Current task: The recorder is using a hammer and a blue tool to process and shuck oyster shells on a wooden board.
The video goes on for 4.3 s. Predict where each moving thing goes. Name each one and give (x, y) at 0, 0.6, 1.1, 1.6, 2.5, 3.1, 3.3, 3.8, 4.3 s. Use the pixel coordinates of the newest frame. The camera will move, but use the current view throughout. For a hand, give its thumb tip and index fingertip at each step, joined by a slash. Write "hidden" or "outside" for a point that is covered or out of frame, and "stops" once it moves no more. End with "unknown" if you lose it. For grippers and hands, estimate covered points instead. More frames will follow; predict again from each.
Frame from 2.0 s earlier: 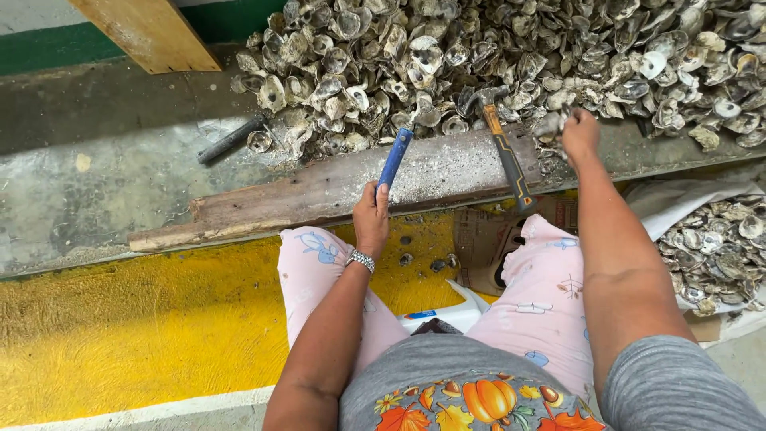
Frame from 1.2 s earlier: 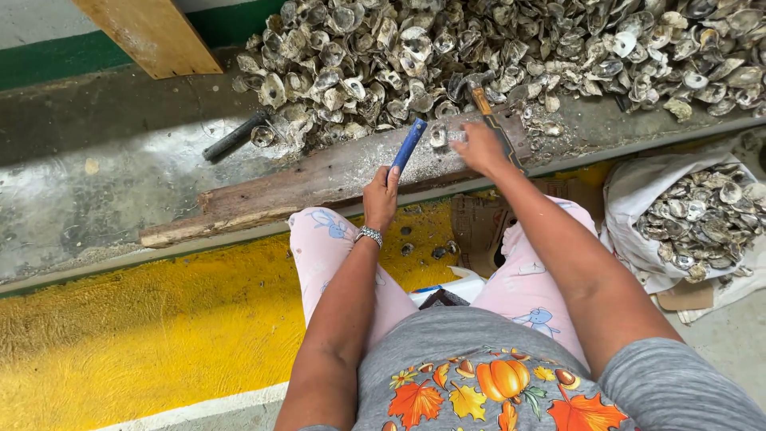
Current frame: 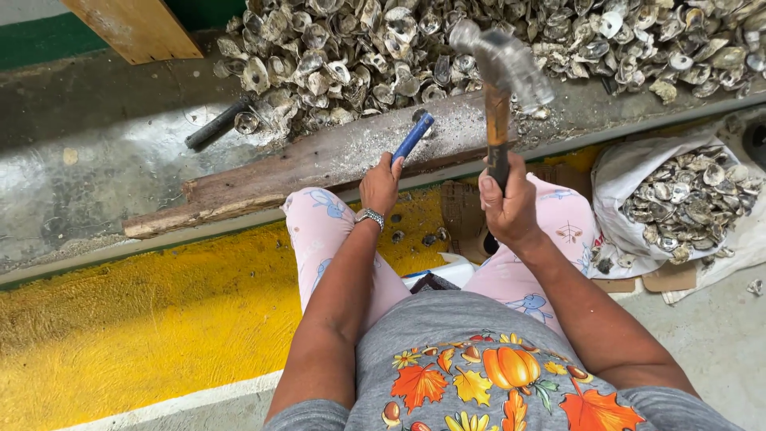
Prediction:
claw hammer with orange and black handle: (497, 120) (457, 149) (452, 168) (478, 112) (484, 115) stops
blue-handled punch tool: (409, 141) (411, 139) (422, 166) (414, 144) (389, 133) (361, 142) (358, 143) (365, 127) (362, 136)
small white-grey oyster shell: (424, 123) (424, 123) (424, 123) (424, 123) (571, 127) hidden hidden hidden hidden
left hand: (401, 158)/(390, 164) (403, 157)/(391, 165) (415, 173)/(399, 175) (398, 160)/(393, 174) (379, 158)/(381, 168) (369, 163)/(362, 173) (370, 162)/(361, 176) (377, 149)/(369, 161) (374, 153)/(369, 163)
right hand: (483, 177)/(486, 163) (467, 181)/(472, 180) (459, 186)/(468, 185) (480, 135)/(495, 124) (564, 127)/(561, 118) (527, 132)/(520, 128) (480, 154)/(479, 152) (511, 96)/(510, 94) (520, 17)/outside

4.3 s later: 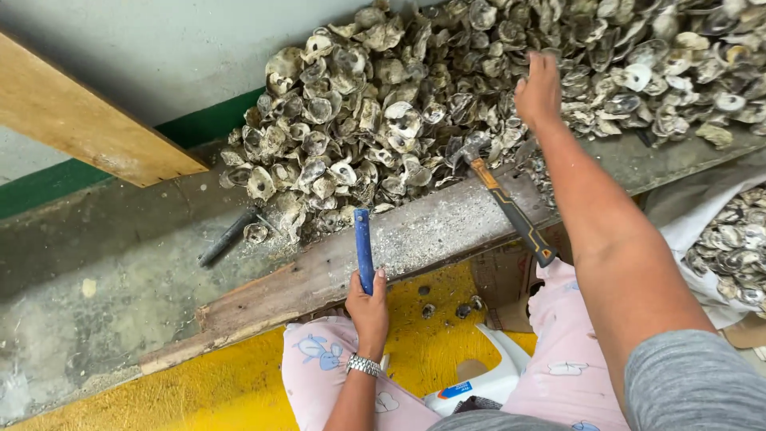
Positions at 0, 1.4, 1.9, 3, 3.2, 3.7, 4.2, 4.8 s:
claw hammer with orange and black handle: (503, 198) (503, 198) (490, 197) (500, 234) stops
blue-handled punch tool: (364, 253) (385, 241) (385, 244) (393, 253) (397, 253) (383, 247) (388, 254) (387, 253)
dark round oyster shell: hidden (425, 238) (419, 240) (415, 284) (415, 284) (415, 283) (411, 282) (409, 281)
left hand: (379, 271)/(375, 281) (386, 267)/(384, 268) (386, 267)/(388, 273) (422, 285)/(392, 270) (419, 285)/(396, 270) (407, 274)/(399, 269) (417, 286)/(403, 263) (414, 283)/(402, 262)
right hand: (524, 79)/(531, 53) (432, 251)/(425, 241) (491, 230)/(508, 201) (421, 289)/(409, 262) (420, 295)/(408, 265) (413, 305)/(401, 261) (420, 299)/(404, 262) (418, 293)/(402, 262)

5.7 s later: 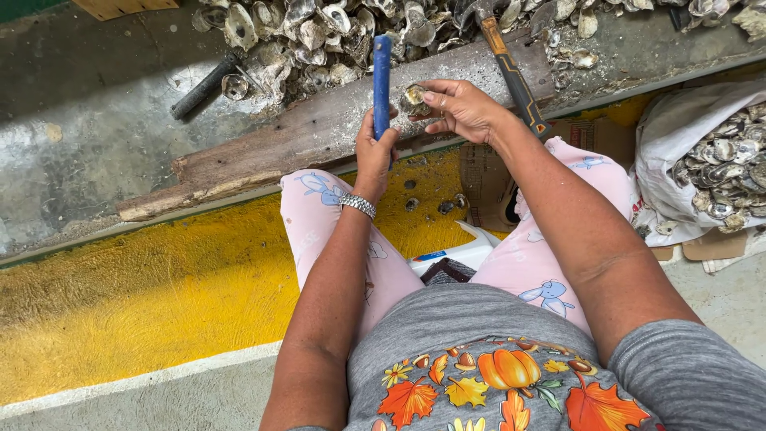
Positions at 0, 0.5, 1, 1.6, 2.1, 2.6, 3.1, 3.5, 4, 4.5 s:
claw hammer with orange and black handle: (509, 68) (509, 68) (499, 60) (562, 99) (529, 113) (469, 126) (485, 76) (492, 78) stops
blue-handled punch tool: (381, 89) (396, 92) (407, 97) (414, 96) (417, 96) (414, 100) (411, 88) (426, 95) stops
dark round oyster shell: (414, 99) (429, 93) (429, 93) (429, 93) (429, 93) (429, 93) (429, 93) (458, 91) stops
left hand: (401, 127)/(390, 106) (393, 117)/(384, 107) (403, 118)/(391, 107) (407, 118)/(395, 103) (409, 118)/(397, 103) (408, 123)/(396, 108) (406, 115)/(403, 110) (419, 122)/(414, 113) (418, 121)/(413, 109) (407, 119)/(400, 105)
right hand: (425, 97)/(412, 88) (465, 83)/(470, 57) (489, 72)/(493, 79) (530, 134)/(522, 111) (495, 140)/(492, 131) (460, 149)/(463, 156) (475, 89)/(493, 81) (453, 88)/(454, 100) (452, 85)/(452, 96) (446, 85)/(447, 95)

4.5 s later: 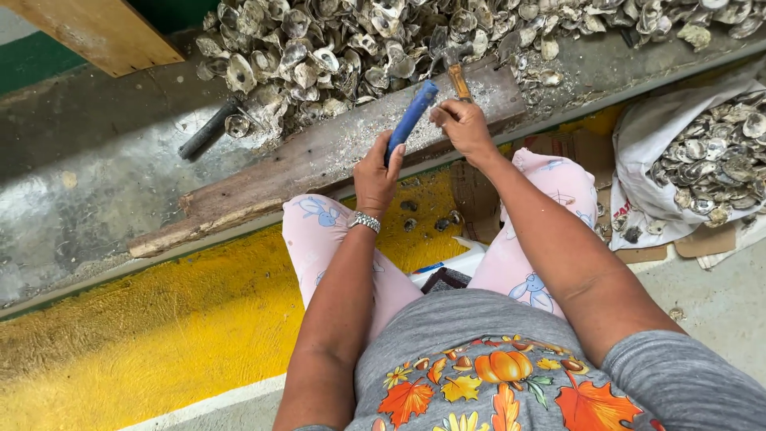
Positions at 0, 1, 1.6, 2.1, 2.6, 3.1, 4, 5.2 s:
claw hammer with orange and black handle: (466, 98) (466, 98) (466, 98) (466, 98) (466, 98) (466, 98) (466, 98) (489, 102)
blue-handled punch tool: (409, 121) (358, 113) (352, 120) (351, 120) (354, 121) (356, 123) (359, 122) (383, 126)
flat grey oyster shell: hidden hidden (513, 50) (525, 44) (517, 33) hidden hidden hidden
oval tan oyster shell: hidden hidden hidden hidden hidden hidden outside (403, 123)
left hand: (398, 144)/(391, 132) (365, 137)/(364, 135) (360, 141)/(360, 142) (359, 141)/(360, 143) (362, 143)/(362, 146) (363, 145)/(363, 146) (366, 143)/(366, 145) (379, 146)/(377, 148)
right hand: (431, 112)/(433, 120) (525, 76)/(520, 80) (515, 62)/(506, 42) (534, 37)/(536, 31) (509, 39)/(511, 31) (511, 40)/(515, 35) (513, 14)/(510, 16) (482, 110)/(484, 113)

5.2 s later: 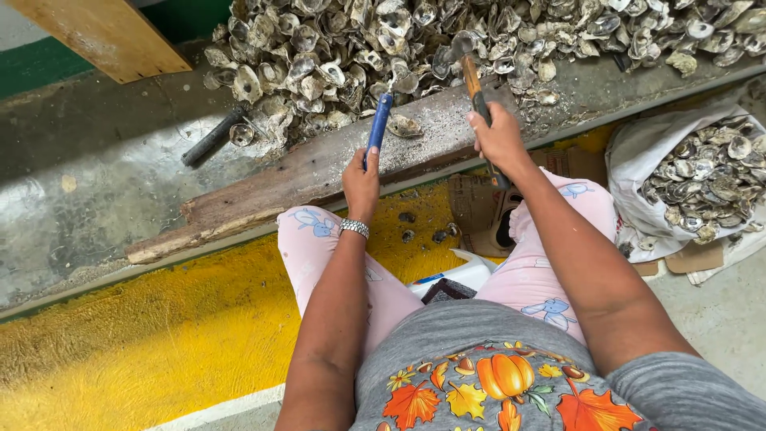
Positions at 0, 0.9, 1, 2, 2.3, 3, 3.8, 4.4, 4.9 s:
claw hammer with orange and black handle: (480, 105) (453, 153) (454, 149) (463, 112) stops
blue-handled punch tool: (377, 129) (401, 137) (399, 135) (362, 127) stops
oval tan oyster shell: (405, 126) (405, 126) (405, 126) (409, 125) (494, 100) hidden hidden hidden hidden
left hand: (373, 147)/(371, 151) (393, 154)/(387, 156) (393, 153)/(386, 156) (361, 149)/(364, 154) (360, 147)/(363, 153) (361, 152)/(365, 156) (365, 147)/(365, 151) stops
right hand: (473, 114)/(475, 117) (459, 164)/(462, 158) (455, 166)/(460, 165) (418, 133)/(427, 123) (507, 104)/(511, 96) (551, 101)/(545, 101) (464, 25)/outside (440, 58)/(437, 54) (456, 2)/outside

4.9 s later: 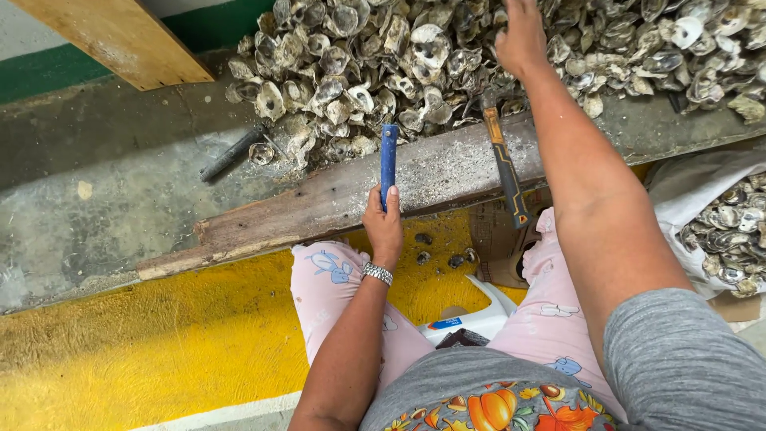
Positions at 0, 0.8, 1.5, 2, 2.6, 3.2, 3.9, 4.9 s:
claw hammer with orange and black handle: (503, 158) (503, 158) (503, 158) (503, 158) (513, 156) (517, 214) (498, 157) (491, 152)
blue-handled punch tool: (388, 164) (395, 164) (391, 162) (406, 174) (416, 185) (415, 188) (415, 185) (449, 220)
cupped grey oyster shell: hidden hidden (461, 102) (429, 166) (429, 166) (429, 166) (429, 166) (469, 182)
left hand: (393, 188)/(392, 190) (399, 187)/(397, 190) (396, 185)/(394, 189) (404, 197)/(400, 196) (414, 205)/(406, 200) (412, 210)/(402, 202) (409, 206)/(405, 203) (432, 234)/(421, 220)
right hand: (502, 33)/outside (510, 37)/(510, 29) (462, 122)/(469, 105) (480, 189)/(473, 161) (500, 194)/(507, 183) (506, 267)/(518, 240) (503, 184)/(520, 168) (468, 178)/(469, 167)

